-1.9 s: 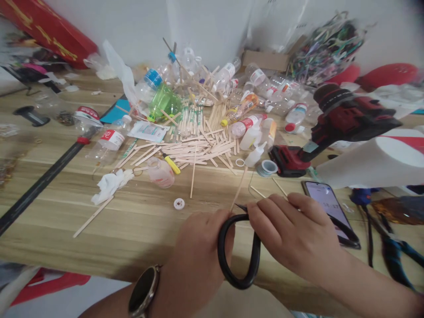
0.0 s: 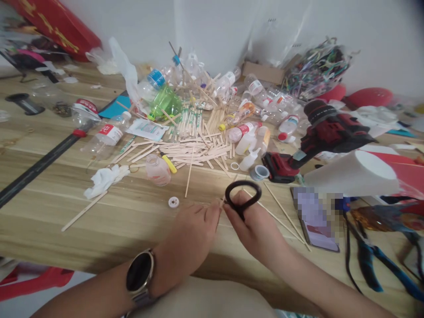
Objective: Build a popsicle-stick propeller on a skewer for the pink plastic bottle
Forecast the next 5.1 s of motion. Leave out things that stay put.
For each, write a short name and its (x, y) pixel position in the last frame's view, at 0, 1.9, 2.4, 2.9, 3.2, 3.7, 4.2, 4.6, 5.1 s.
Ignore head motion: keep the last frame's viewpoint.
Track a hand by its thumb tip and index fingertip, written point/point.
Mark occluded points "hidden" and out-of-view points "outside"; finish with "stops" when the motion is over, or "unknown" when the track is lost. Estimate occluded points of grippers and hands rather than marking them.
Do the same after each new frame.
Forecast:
black-handled scissors: (240, 210) (259, 228) (261, 231) (261, 231) (258, 233) (241, 219) (269, 194) (254, 212) (254, 214)
wooden popsicle stick: (221, 206) hidden hidden (229, 213) (231, 213) (221, 204) (225, 198) (216, 189) (205, 187)
right hand: (228, 204)/(230, 213) (253, 219)/(242, 221) (255, 223)/(243, 224) (254, 222)/(247, 226) (249, 216)/(248, 235) (222, 206)/(230, 221) (246, 191)/(245, 193) (227, 205)/(233, 219) (229, 212)/(233, 210)

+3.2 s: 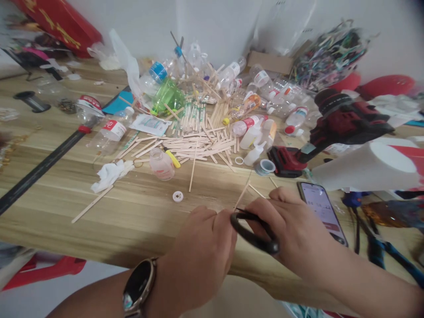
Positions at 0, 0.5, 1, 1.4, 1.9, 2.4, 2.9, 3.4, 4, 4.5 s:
black-handled scissors: (265, 226) (247, 212) (277, 187) (260, 205) (260, 208) (252, 218) (252, 218) (253, 213) (255, 218) (260, 214)
wooden popsicle stick: (236, 206) (226, 198) (230, 191) (220, 182) (209, 180) (219, 202) (223, 206) (229, 203) (226, 203) (228, 206)
left hand: (227, 227)/(235, 237) (221, 209)/(226, 208) (219, 195)/(220, 202) (206, 180)/(206, 175) (210, 190)/(213, 212) (221, 208)/(217, 232) (222, 220)/(220, 238) (223, 219)/(222, 237) (228, 210)/(226, 233) (230, 210)/(224, 235)
right hand: (255, 209)/(254, 228) (227, 199)/(235, 214) (253, 184)/(251, 187) (232, 198)/(238, 212) (235, 205)/(238, 203) (244, 205)/(242, 215) (244, 204)/(246, 219) (239, 202)/(243, 212) (246, 198)/(244, 210) (244, 205)/(252, 214)

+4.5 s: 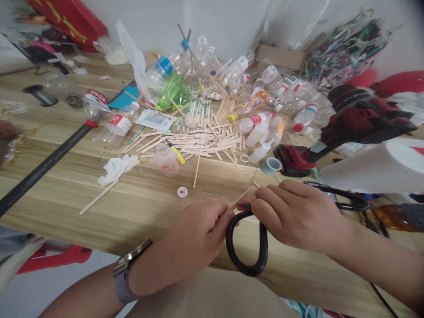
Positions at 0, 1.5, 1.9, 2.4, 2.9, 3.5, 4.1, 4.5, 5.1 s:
black-handled scissors: (268, 212) (257, 214) (259, 213) (260, 214) (257, 222) (251, 208) (257, 207) (266, 214) (262, 213)
wooden popsicle stick: (235, 203) (230, 203) (231, 201) (229, 209) (229, 222) (230, 206) (231, 193) (229, 193) (234, 193)
left hand: (237, 207)/(230, 232) (227, 206)/(215, 228) (234, 202)/(215, 226) (224, 210)/(220, 229) (220, 222)/(220, 239) (226, 203)/(210, 208) (232, 196)/(226, 215) (221, 190)/(229, 213) (227, 196)/(224, 228)
right hand: (252, 202)/(260, 212) (250, 200)/(249, 214) (247, 201)/(253, 213) (243, 209)/(252, 218) (239, 215)/(247, 223) (250, 198)/(246, 207) (248, 195)/(252, 206) (249, 201)/(251, 209) (247, 201)/(244, 205)

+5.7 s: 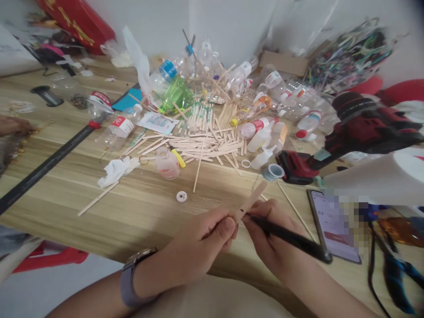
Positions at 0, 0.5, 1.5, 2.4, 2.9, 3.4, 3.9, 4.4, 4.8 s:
black-handled scissors: (272, 228) (274, 247) (267, 215) (272, 215) (263, 218) (262, 221) (262, 223) (265, 209) (262, 211)
wooden popsicle stick: (245, 208) (237, 193) (237, 210) (237, 204) (236, 206) (237, 216) (228, 192) (237, 193) (239, 198)
left hand: (237, 216)/(228, 243) (226, 205)/(227, 233) (230, 219)/(229, 235) (228, 216)/(222, 237) (228, 218)/(228, 234) (233, 227)/(237, 214) (229, 201)/(233, 191) (233, 206)/(235, 218) (235, 213)/(237, 214)
right hand: (247, 213)/(248, 220) (257, 220)/(253, 227) (246, 203)/(255, 219) (251, 203)/(262, 220) (243, 206)/(254, 225) (238, 210)/(247, 230) (247, 199)/(259, 223) (242, 199)/(246, 207) (241, 199)/(253, 217)

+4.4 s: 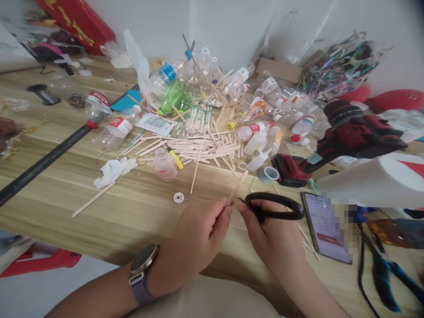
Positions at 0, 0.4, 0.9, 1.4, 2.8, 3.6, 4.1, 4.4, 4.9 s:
black-handled scissors: (260, 210) (257, 211) (267, 221) (257, 207) (254, 211) (264, 210) (258, 212) (254, 214) (259, 211)
wooden popsicle stick: (233, 194) (235, 199) (228, 186) (230, 196) (229, 201) (233, 198) (235, 201) (235, 204) (236, 199)
left hand: (229, 207)/(231, 219) (231, 214)/(233, 215) (226, 198)/(232, 190) (231, 206)/(233, 218) (227, 212)/(228, 225) (228, 209)/(228, 224) (230, 213)/(229, 230) (229, 215)/(232, 228) (229, 211)/(229, 226)
right hand: (239, 200)/(242, 208) (237, 200)/(249, 218) (240, 208)/(252, 228) (239, 198)/(248, 210) (236, 201)/(247, 217) (244, 200)/(251, 216) (237, 201)/(245, 217) (231, 201)/(238, 218) (237, 201)/(249, 219)

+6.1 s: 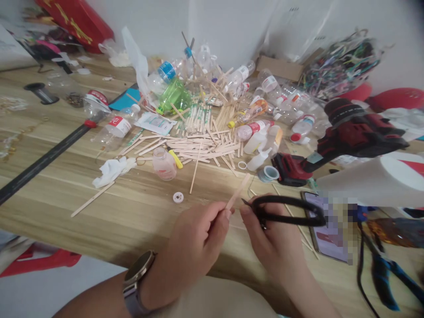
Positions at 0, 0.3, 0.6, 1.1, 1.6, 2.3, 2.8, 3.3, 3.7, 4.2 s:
black-handled scissors: (264, 213) (255, 224) (249, 235) (245, 197) (244, 201) stops
wooden popsicle stick: (234, 198) (234, 197) (236, 202) (193, 196) (189, 201) (199, 188) (214, 199) (219, 198) (220, 197) (216, 199)
skewer with attached popsicle-stick blade: (195, 169) (195, 169) (195, 169) (195, 169) (193, 165) (241, 180) (231, 207) (236, 207) (237, 212) (236, 212)
left hand: (227, 212)/(229, 223) (227, 213)/(231, 224) (229, 219)/(231, 235) (190, 208)/(192, 215) (187, 197)/(175, 221) (199, 191)/(202, 196) (205, 205)/(211, 204) (211, 206)/(215, 204) (213, 213)/(217, 206) (209, 211)/(214, 216)
right hand: (242, 207)/(246, 216) (242, 212)/(238, 214) (243, 215)/(238, 216) (239, 202)/(236, 197) (191, 165)/(197, 169) (251, 210)/(242, 201) (252, 233)/(243, 214) (255, 234)/(245, 217) (249, 237)/(237, 223) (247, 232)/(235, 222)

